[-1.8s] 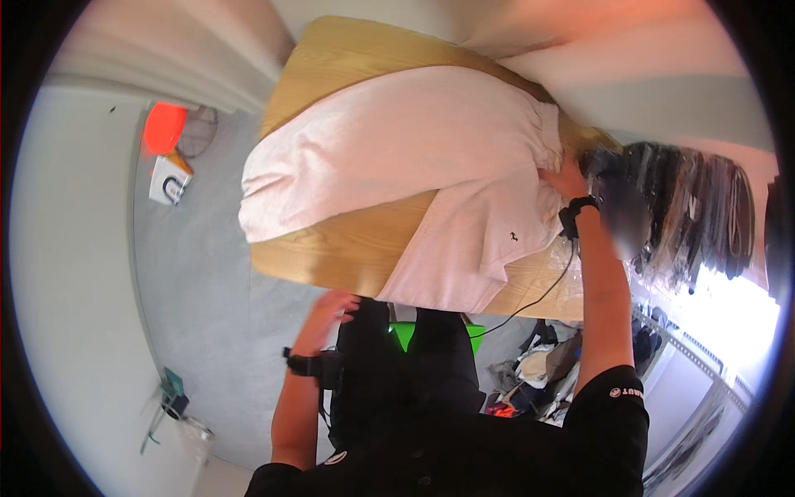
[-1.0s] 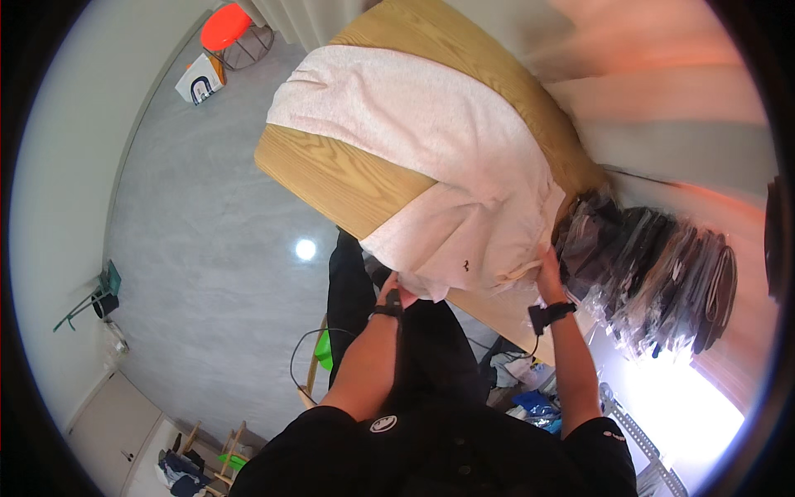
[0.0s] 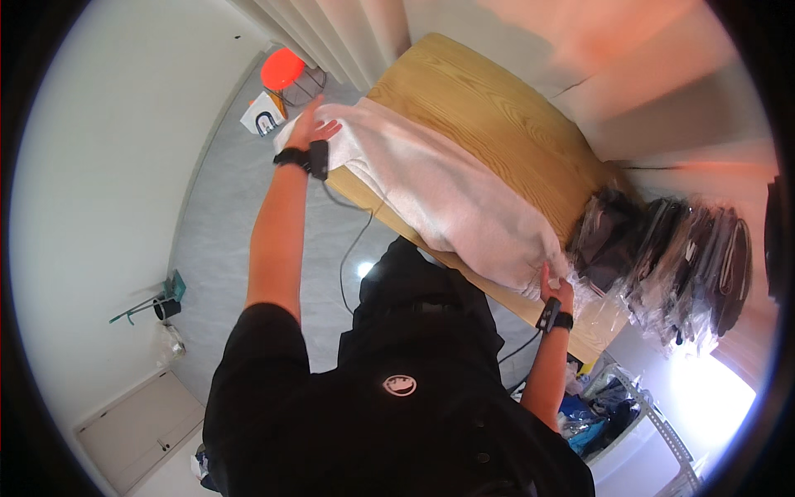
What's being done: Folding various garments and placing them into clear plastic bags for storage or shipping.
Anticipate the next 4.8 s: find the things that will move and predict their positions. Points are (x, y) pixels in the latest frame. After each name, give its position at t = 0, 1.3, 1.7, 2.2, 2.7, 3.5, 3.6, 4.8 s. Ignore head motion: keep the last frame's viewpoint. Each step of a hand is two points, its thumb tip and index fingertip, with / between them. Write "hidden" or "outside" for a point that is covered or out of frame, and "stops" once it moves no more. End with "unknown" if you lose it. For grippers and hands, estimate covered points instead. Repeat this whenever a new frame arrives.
pale pink sweatpants: (441, 193) (486, 225) (484, 214) (453, 208) (503, 242) (453, 206) (455, 206) (509, 228)
left hand: (330, 107)/(333, 114) (397, 154)/(386, 134) (387, 122)/(391, 126) (342, 103)/(343, 109) (480, 246)/(474, 214) (417, 190)/(400, 173) (417, 191)/(400, 173) (408, 273)/(404, 273)
right hand: (559, 271)/(555, 265) (591, 334)/(595, 333) (595, 337)/(606, 330) (557, 306)/(565, 305) (552, 301)/(553, 299) (452, 239)/(477, 213) (454, 237)/(481, 213) (582, 445)/(591, 448)

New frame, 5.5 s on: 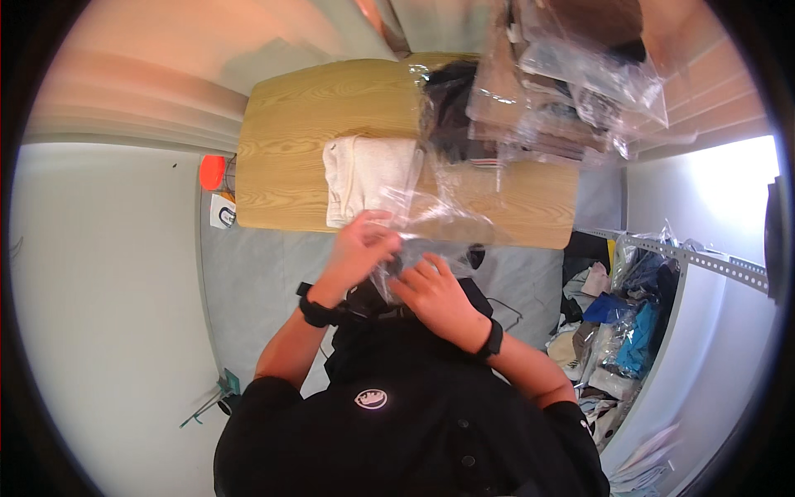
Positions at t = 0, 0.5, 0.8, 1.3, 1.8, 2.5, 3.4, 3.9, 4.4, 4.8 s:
pale pink sweatpants: (370, 178) (385, 193) (387, 200) (375, 204) (364, 230) (307, 236) (338, 264) (345, 256) (341, 254) (347, 258)
clear plastic bag: (429, 230) (299, 152) (325, 130) (325, 130) (306, 136) (288, 143) (275, 203) (296, 182) (304, 138) (339, 149)
left hand: (399, 239)/(394, 215) (285, 196)/(288, 194) (319, 196)/(329, 194) (362, 237)/(362, 202) (318, 189)/(327, 171) (277, 157)/(282, 150) (333, 220)/(329, 200) (320, 204)/(313, 186) (279, 158)/(278, 145) (313, 178)/(301, 168)
right hand: (416, 298)/(397, 279) (400, 206)/(437, 199) (404, 213)/(423, 214) (377, 224)/(393, 217) (374, 239)/(389, 227) (328, 263)/(339, 239) (362, 296)/(372, 276) (364, 288)/(374, 269) (358, 287)/(372, 265) (369, 291)/(381, 270)

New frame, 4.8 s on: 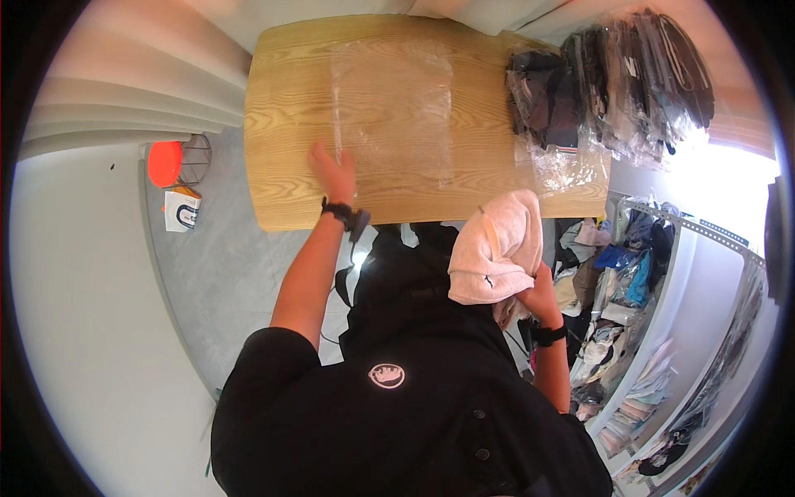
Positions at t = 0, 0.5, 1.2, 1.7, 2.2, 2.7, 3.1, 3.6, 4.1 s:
pale pink sweatpants: (496, 250) (478, 251) (461, 248) (445, 243) (449, 213) (468, 184) (459, 177) (446, 172) (444, 154)
clear plastic bag: (393, 114) (423, 109) (425, 105) (426, 115) (432, 121) (454, 112) (464, 115) (438, 119) (442, 124)
left hand: (355, 150)/(336, 137) (386, 167)/(391, 156) (401, 159)/(398, 152) (422, 164)/(411, 161) (437, 172)/(433, 166) (449, 183)/(455, 175) (430, 158)/(436, 138) (413, 162)/(415, 149) (429, 218)/(422, 183)
right hand: (509, 278)/(513, 254) (498, 279)/(503, 255) (485, 277)/(489, 251) (471, 267)/(476, 244) (468, 236)/(475, 214) (468, 204)/(490, 188) (467, 191)/(481, 171) (455, 176)/(457, 168) (451, 164)/(462, 147)

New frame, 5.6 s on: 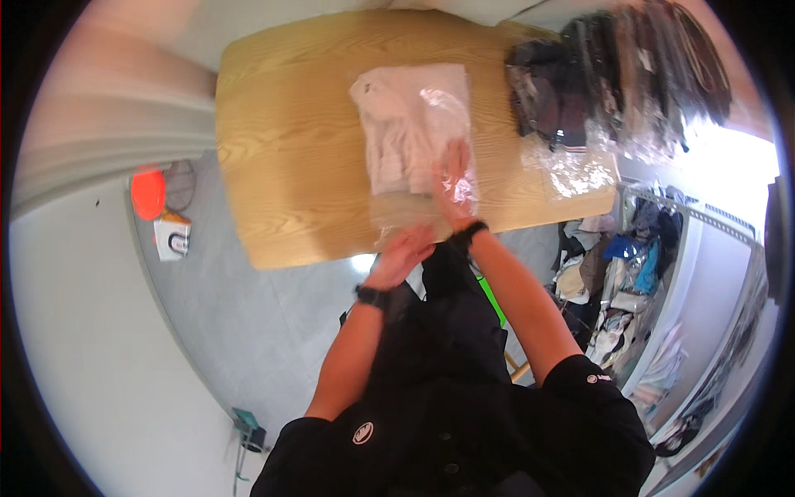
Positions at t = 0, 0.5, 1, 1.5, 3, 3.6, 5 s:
pale pink sweatpants: (414, 128) (407, 122) (502, 236) (643, 268) (698, 229) stops
clear plastic bag: (417, 143) (408, 136) (497, 240) (642, 269) (694, 229) stops
bagged dark brown drawstring garment: (702, 60) (702, 60) (702, 60) (702, 60) (703, 80) (727, 217) (690, 271)
bagged red and blue striped garment: hidden hidden hidden hidden hidden (755, 166) (723, 115)
left hand: (419, 237)/(426, 226) (387, 149)/(375, 143) (456, 266)/(440, 244) (639, 276)/(637, 245) (698, 51)/(693, 49) (715, 256)/(715, 251) (684, 68)/(673, 67)
right hand: (444, 165)/(457, 138) (453, 150)/(472, 144) (523, 251)/(503, 235) (650, 297)/(649, 284) (717, 116)/(707, 103) (710, 219)/(698, 202) (673, 298)/(667, 297)

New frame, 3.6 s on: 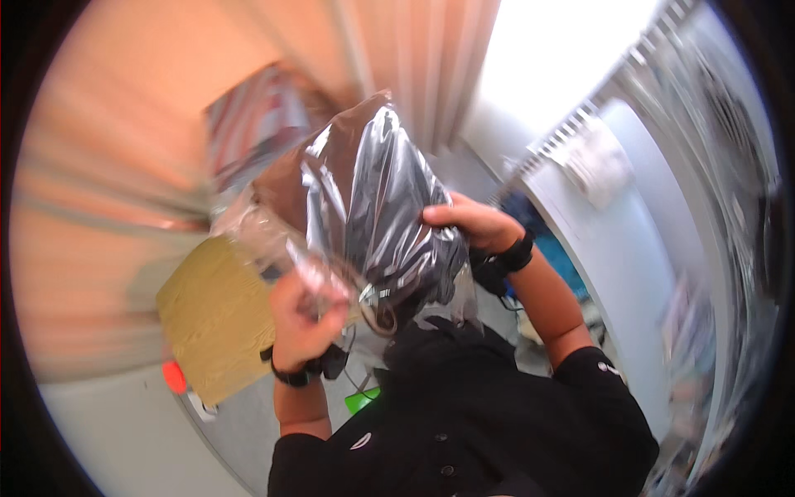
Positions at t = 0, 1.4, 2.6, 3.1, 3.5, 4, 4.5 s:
bagged dark brown drawstring garment: (360, 211) (631, 223) (631, 223) (635, 219) (633, 212) (631, 221) (631, 221)
bagged red and blue striped garment: (261, 124) (261, 130) (668, 294) (660, 276) (661, 262) (667, 268) (674, 272)
bagged blue denim garment: hidden (265, 155) (644, 271) (635, 258) (639, 253) (638, 254) (656, 277)
stack of bagged pastel garments: (686, 335) (686, 335) (686, 335) (686, 335) (686, 335) (700, 354) (695, 352)
left hand: (347, 302)/(341, 297) (254, 136)/(258, 145) (641, 369)/(649, 358) (641, 248)/(643, 230) (646, 249)/(645, 226) (663, 282)/(654, 268) (666, 302)/(665, 286)
right hand: (428, 209)/(406, 206) (657, 258)/(652, 260) (661, 302)/(651, 295) (669, 304)/(664, 296) (675, 296)/(672, 288) (667, 306)/(672, 294) (706, 351)/(714, 334)

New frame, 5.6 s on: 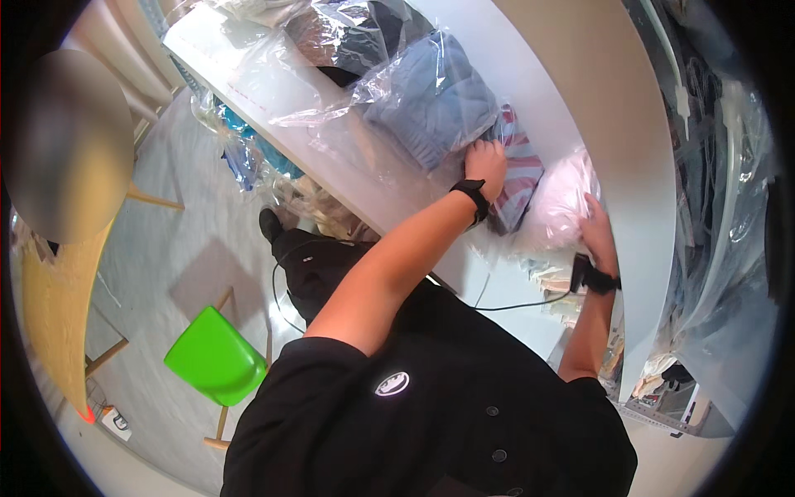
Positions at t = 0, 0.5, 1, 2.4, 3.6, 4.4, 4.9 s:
bagged red and blue striped garment: (513, 168) (509, 161) (484, 152) hidden hidden hidden hidden
stack of bagged pastel garments: (562, 217) (552, 216) (531, 213) (531, 213) (531, 213) hidden hidden
bagged brown and black garments: hidden hidden hidden (59, 245) (317, 14) (82, 55) (82, 55)
bagged light blue and tan garments: hidden hidden hidden (38, 178) (38, 178) (50, 162) (48, 179)
left hand: (498, 160)/(495, 151) (505, 179)/(500, 160) (140, 184)/(144, 172) (53, 262)/(63, 244) outside unknown
right hand: (581, 212)/(585, 188) (563, 213)/(566, 196) (453, 203)/(452, 182) (73, 202)/(73, 210) (428, 51)/(447, 56) unknown

